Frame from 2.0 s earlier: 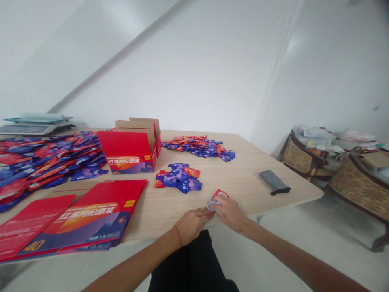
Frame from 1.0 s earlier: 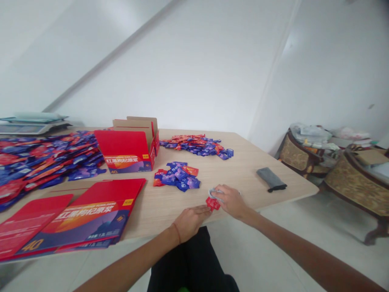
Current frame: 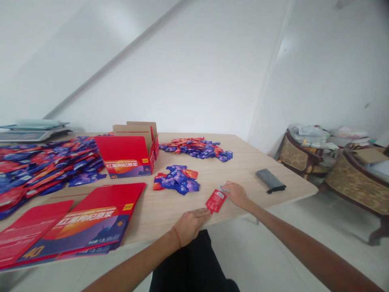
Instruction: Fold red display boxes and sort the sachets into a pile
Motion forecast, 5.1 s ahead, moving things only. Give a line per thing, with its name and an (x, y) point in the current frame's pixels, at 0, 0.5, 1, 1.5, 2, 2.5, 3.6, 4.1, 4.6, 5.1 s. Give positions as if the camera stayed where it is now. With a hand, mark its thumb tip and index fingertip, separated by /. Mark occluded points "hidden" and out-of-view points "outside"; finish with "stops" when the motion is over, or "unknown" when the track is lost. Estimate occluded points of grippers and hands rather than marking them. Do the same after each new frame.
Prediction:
light grey wiping cloth: (226, 190) (231, 187) (231, 187) (231, 187) (220, 183) (207, 202) (207, 201) (219, 191) (245, 185) (247, 186)
left hand: (203, 223)/(213, 217) (211, 230)/(211, 225) (199, 210)/(201, 204) (200, 214)/(205, 213) (201, 217)/(207, 217) (201, 217)/(207, 216) (201, 217)/(207, 216) (201, 217)/(207, 216) (200, 216)/(207, 215) (220, 198)/(219, 197)
right hand: (226, 190)/(223, 190) (234, 191)/(228, 187) (233, 190)/(228, 187) (233, 191)/(228, 187) (223, 187)/(217, 182) (208, 207)/(203, 205) (210, 206)/(205, 205) (221, 193)/(218, 194) (246, 187)/(241, 184) (249, 189)/(244, 184)

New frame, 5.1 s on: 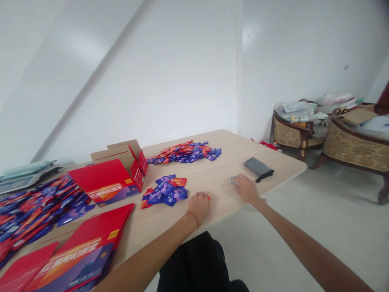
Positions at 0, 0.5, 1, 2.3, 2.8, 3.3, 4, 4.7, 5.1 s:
red sachet: (207, 198) (204, 210) (208, 211) (166, 170) (175, 175) (183, 181) (181, 185) stops
left hand: (207, 202)/(207, 200) (223, 222)/(217, 209) (223, 230)/(221, 232) (172, 174)/(174, 174) (177, 175)/(179, 176) (184, 184)/(186, 183) (203, 227)/(212, 213) (203, 228)/(210, 215) (181, 173)/(184, 170)

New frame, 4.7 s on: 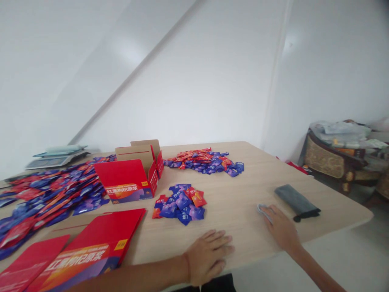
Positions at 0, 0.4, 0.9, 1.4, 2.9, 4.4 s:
red sachet: hidden hidden hidden (184, 167) (225, 227) (223, 235)
light grey wiping cloth: (264, 212) (266, 213) (266, 214) (265, 213) (264, 212) (226, 218)
left hand: (225, 270)/(235, 252) (201, 186)/(204, 183) (182, 171)/(186, 171) (180, 161)/(183, 161) (219, 247)/(221, 247) (217, 261)/(222, 264)
right hand: (267, 216)/(261, 209) (266, 217)/(261, 209) (266, 221)/(263, 210) (266, 218)/(263, 209) (268, 216)/(261, 208) (228, 224)/(226, 222)

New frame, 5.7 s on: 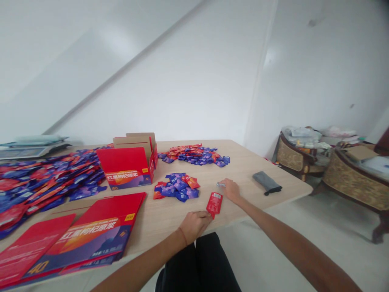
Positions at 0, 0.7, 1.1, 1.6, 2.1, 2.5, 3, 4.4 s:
light grey wiping cloth: (222, 184) (235, 189) (235, 189) (235, 190) (235, 189) (213, 201) (211, 207) (216, 199)
left hand: (210, 222)/(213, 224) (211, 226)/(213, 228) (202, 208)/(199, 204) (203, 215)/(206, 213) (206, 225)/(213, 222) stops
right hand: (222, 186)/(221, 186) (237, 191)/(233, 188) (238, 192)/(234, 188) (237, 192)/(234, 188) (236, 189)/(233, 188) (214, 204)/(211, 203) (213, 209)/(211, 210) (216, 201)/(215, 203)

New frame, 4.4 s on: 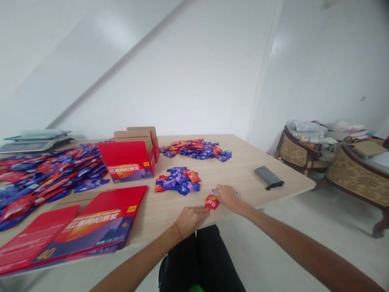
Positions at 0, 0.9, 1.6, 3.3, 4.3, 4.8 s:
red sachet: (213, 200) (216, 198) (216, 198) (211, 186) (199, 172) (194, 167)
light grey wiping cloth: (216, 193) (244, 184) stops
left hand: (206, 218)/(212, 216) (183, 212)/(191, 204) (188, 214)/(192, 207) (223, 194)/(224, 195) unknown
right hand: (217, 195)/(216, 197) (244, 186)/(241, 183) stops

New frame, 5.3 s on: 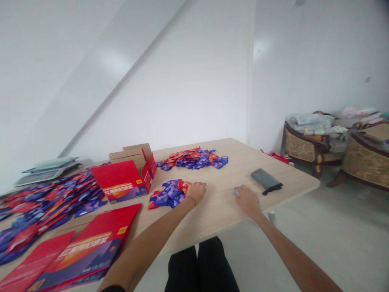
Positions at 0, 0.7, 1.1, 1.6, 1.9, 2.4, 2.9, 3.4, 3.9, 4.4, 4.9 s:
light grey wiping cloth: (237, 192) (236, 192) (237, 194) (237, 194) (237, 194) (238, 194) (245, 198) (245, 198) (245, 198) (237, 193) (237, 190)
left hand: (206, 191)/(206, 189) (208, 231)/(216, 220) (208, 232)/(217, 221) (208, 232)/(217, 221) (208, 231)/(217, 221) (208, 231)/(217, 221) (208, 231)/(216, 221) (207, 230)/(215, 221) (207, 230)/(215, 220) (207, 227)/(216, 218) (212, 185)/(215, 185)
right hand: (238, 195)/(236, 190) (238, 195)/(236, 190) (238, 195)/(236, 190) (238, 195)/(236, 190) (239, 195)/(237, 190) (238, 195)/(237, 191) (213, 190)/(216, 187) (210, 189)/(211, 185) (222, 187)/(220, 183) (240, 199)/(235, 193) (241, 197)/(235, 190)

